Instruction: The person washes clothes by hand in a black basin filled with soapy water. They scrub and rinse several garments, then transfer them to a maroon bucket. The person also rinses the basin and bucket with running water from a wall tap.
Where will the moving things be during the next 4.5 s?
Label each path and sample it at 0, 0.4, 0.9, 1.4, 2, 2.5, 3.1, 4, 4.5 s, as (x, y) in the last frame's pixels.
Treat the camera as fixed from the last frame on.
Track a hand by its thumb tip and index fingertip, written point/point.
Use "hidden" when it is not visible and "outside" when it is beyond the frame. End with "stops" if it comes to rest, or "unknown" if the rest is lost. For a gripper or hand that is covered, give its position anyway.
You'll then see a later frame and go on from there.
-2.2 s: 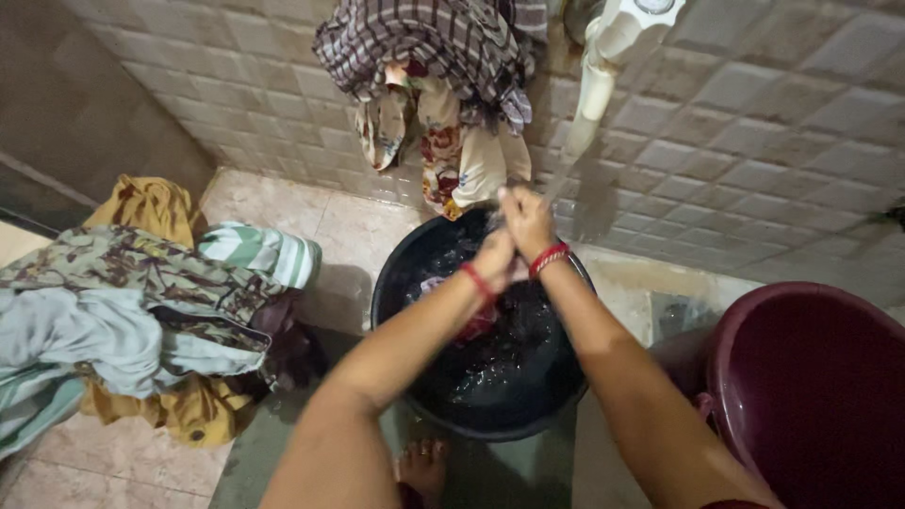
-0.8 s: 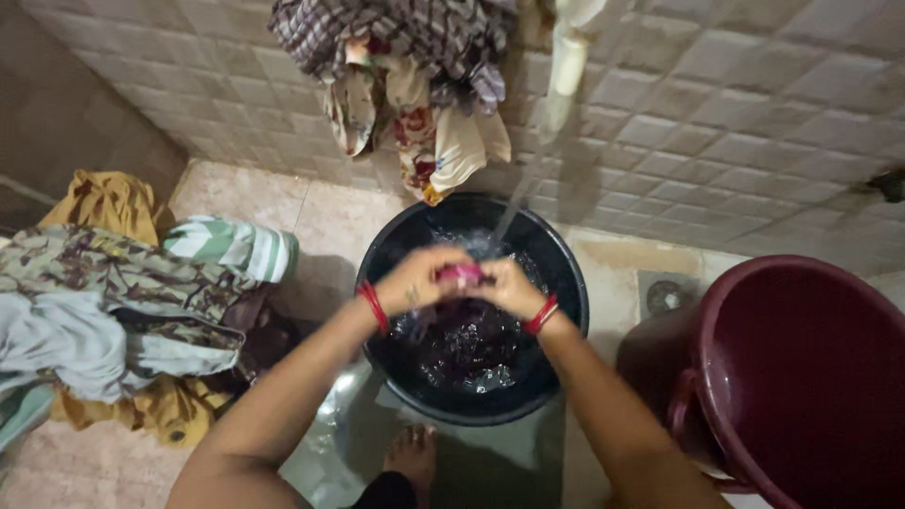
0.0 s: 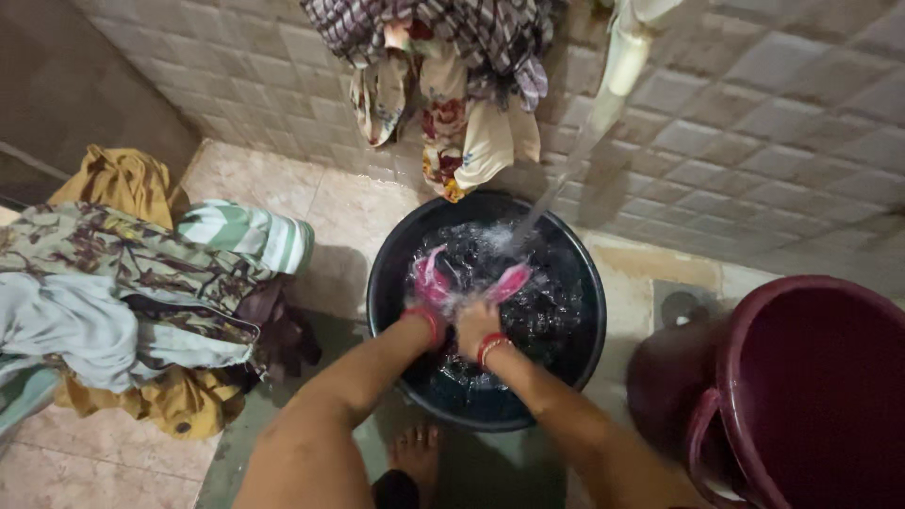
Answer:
pink garment: (464, 287) (452, 297) (460, 272) (448, 288) (466, 282) (461, 227) (435, 258) outside (506, 12)
left hand: (433, 335)/(433, 316) (453, 338)/(461, 300) (473, 260)/(464, 247) (433, 355)/(434, 334) (428, 315)/(432, 305) (436, 276)/(431, 245) (424, 311)/(425, 307) (423, 313)/(426, 306) (422, 306)/(425, 297)
right hand: (468, 330)/(466, 309) (455, 325)/(456, 323) (488, 252)/(488, 240) (446, 330)/(433, 315) (458, 324)/(461, 314) (510, 193)/(509, 188) (456, 292)/(454, 290) outside (591, 152)/(602, 138)

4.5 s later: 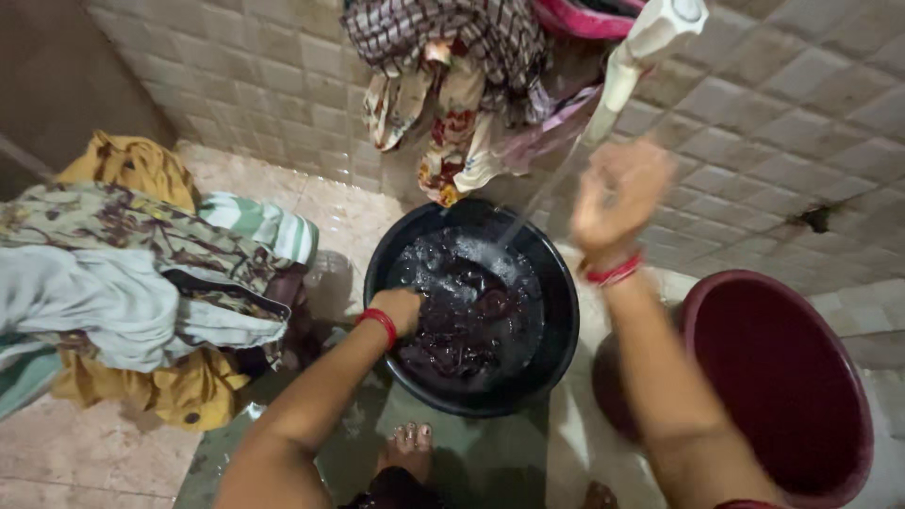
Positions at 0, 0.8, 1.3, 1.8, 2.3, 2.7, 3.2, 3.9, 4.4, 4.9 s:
small maroon scrunchie: (493, 303) (490, 300) (489, 299) (495, 295) (501, 290) (601, 107) (677, 21) (686, 19) stops
black garment: hidden hidden hidden hidden hidden hidden hidden (459, 298) (502, 268) (525, 268)
left hand: (414, 317)/(416, 310) (437, 361)/(442, 346) (495, 319)/(493, 296) (431, 355)/(429, 337) (426, 367)/(426, 355) (428, 361)/(425, 349) (431, 360)/(428, 348) (445, 307)/(441, 302) (494, 283)/(486, 254) (454, 260)/(439, 253)
right hand: (592, 168)/(602, 156) (495, 345)/(490, 333) (500, 305)/(501, 292) (488, 312)/(485, 293) (490, 298)/(487, 285) (621, 97)/(622, 88) outside (600, 185)/(612, 169) (513, 267)/(516, 251) (610, 250)/(603, 247)

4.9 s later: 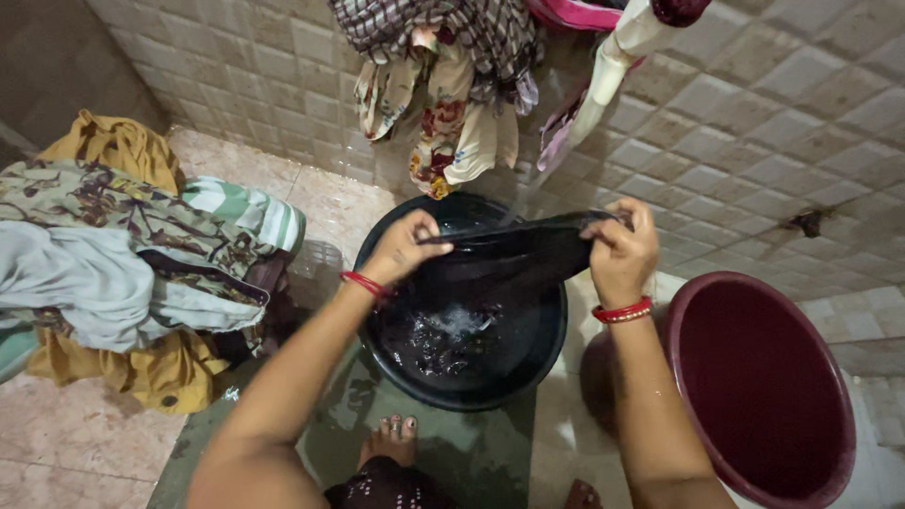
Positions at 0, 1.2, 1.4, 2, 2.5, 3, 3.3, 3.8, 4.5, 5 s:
black garment: (515, 254) hidden hidden hidden hidden hidden hidden (476, 316) (530, 247) (504, 248)
left hand: (445, 247)/(431, 239) (341, 199)/(349, 201) (329, 191)/(344, 199) (380, 193)/(367, 206) (363, 205)/(360, 206) (382, 220)/(379, 219) (379, 193)/(387, 188) (449, 312)/(455, 298) (542, 216)/(544, 201) (485, 231)/(489, 214)
right hand: (598, 237)/(590, 234) (491, 223)/(485, 224) (457, 222)/(446, 224) (492, 235)/(478, 239) (446, 213)/(438, 208) (417, 201)/(403, 197) (480, 266)/(473, 258) (489, 333)/(494, 320) (550, 241)/(555, 227) (547, 211)/(567, 217)

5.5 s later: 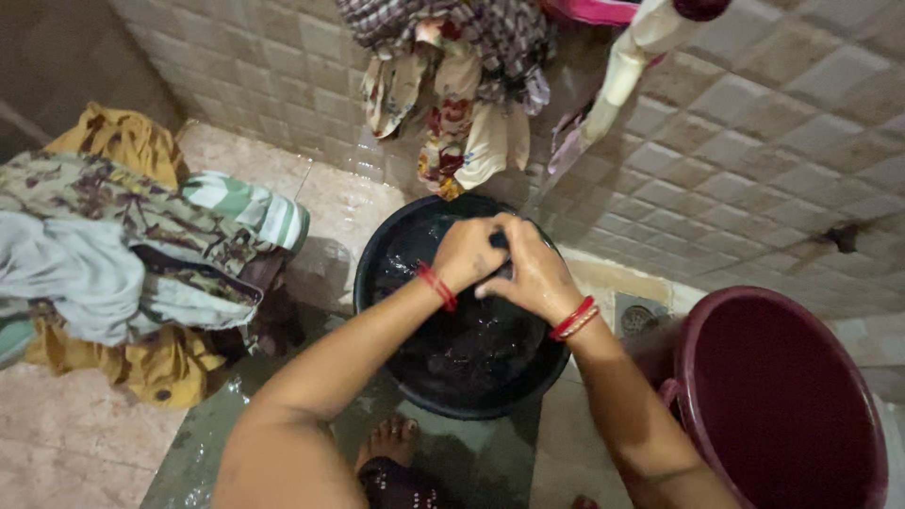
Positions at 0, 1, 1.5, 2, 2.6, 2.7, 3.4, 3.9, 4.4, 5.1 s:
black garment: (495, 269) (483, 286) (468, 292) (522, 233) (481, 280) (496, 255) (471, 288) (586, 224) outside (585, 37)
left hand: (503, 252)/(499, 233) (440, 290)/(460, 271) (400, 271)/(418, 271) (419, 195)/(445, 181) (427, 257)/(411, 248) (434, 224)/(415, 219) (458, 287)/(452, 275) (576, 238)/(574, 205) (493, 258)/(487, 225) (441, 254)/(437, 234)
right hand: (496, 259)/(503, 217) (532, 284)/(523, 269) (532, 289)/(517, 289) (647, 217)/(620, 205) (553, 268)/(546, 269) (592, 242)/(577, 237) (491, 286)/(488, 275) (547, 253)/(576, 216) (811, 9)/outside (634, 150)/(639, 136)

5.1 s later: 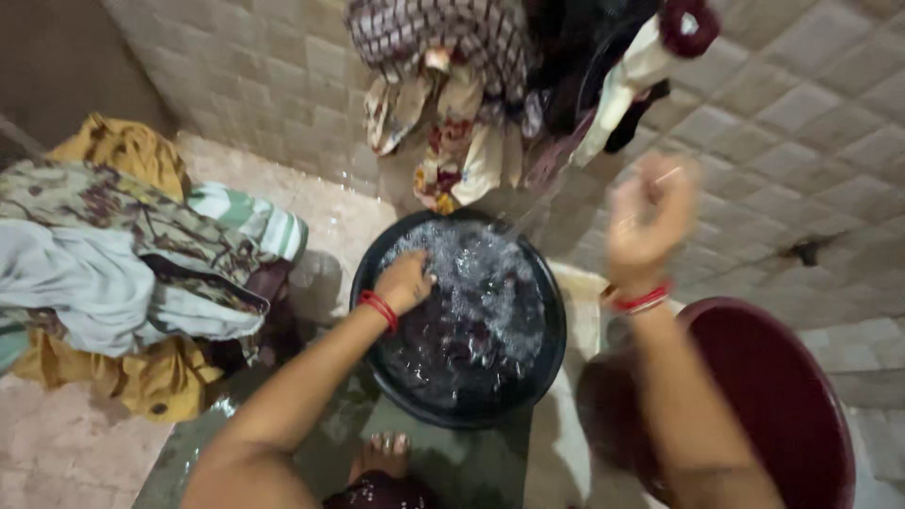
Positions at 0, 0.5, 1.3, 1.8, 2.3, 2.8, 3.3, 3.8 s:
dark maroon garment: hidden (447, 355) (473, 300) (476, 298) (450, 340) (496, 304) (456, 340) (569, 305)
left hand: (436, 282)/(432, 262) (414, 359)/(422, 344) (480, 274)/(478, 270) (407, 260)/(408, 263) (407, 363)/(406, 351) (415, 262)/(407, 264) (448, 365)/(445, 358) (465, 287)/(465, 280)
right hand: (622, 189)/(626, 177) (475, 373)/(470, 353) (476, 321)/(478, 292) (575, 288)/(549, 295) (490, 349)/(495, 330) (582, 309)/(588, 300) (472, 375)/(473, 347) (608, 285)/(607, 272)

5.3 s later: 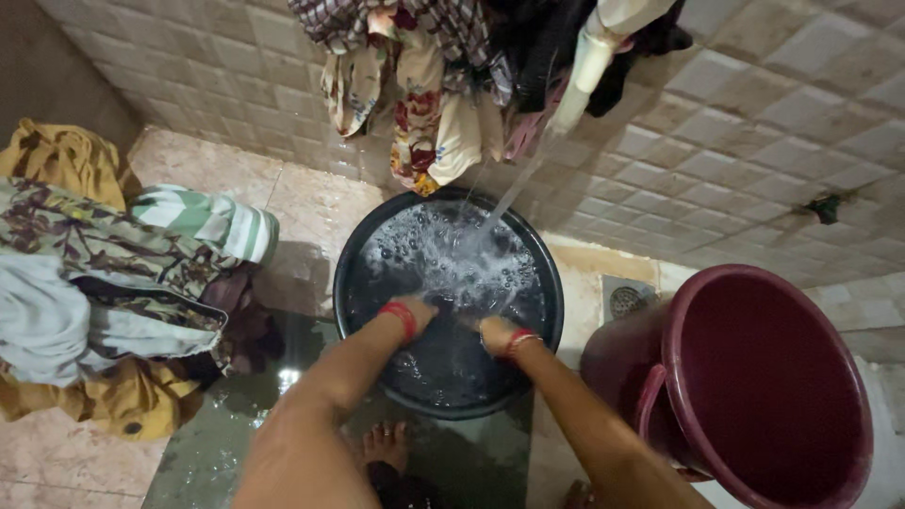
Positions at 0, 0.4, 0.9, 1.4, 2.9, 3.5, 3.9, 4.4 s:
small dark sock: hidden (430, 264) (446, 267) (455, 261) (434, 271) (437, 283) (408, 264) hidden
small dark sock: hidden (513, 264) (484, 291) (481, 297) (506, 282) (491, 311) (484, 297) (474, 303)
left hand: (426, 321)/(435, 314) (437, 254)/(433, 246) (452, 249)/(459, 245) (466, 273)/(463, 259) (438, 269)/(447, 256) (427, 268)/(433, 252) (443, 312)/(448, 303) (460, 287)/(459, 290)
right hand: (480, 337)/(474, 312) (525, 252)/(525, 245) (477, 284)/(471, 279) (480, 271)/(466, 266) (501, 267)/(496, 248) (484, 281)/(488, 290) (483, 300)/(482, 279) (474, 287)/(469, 290)

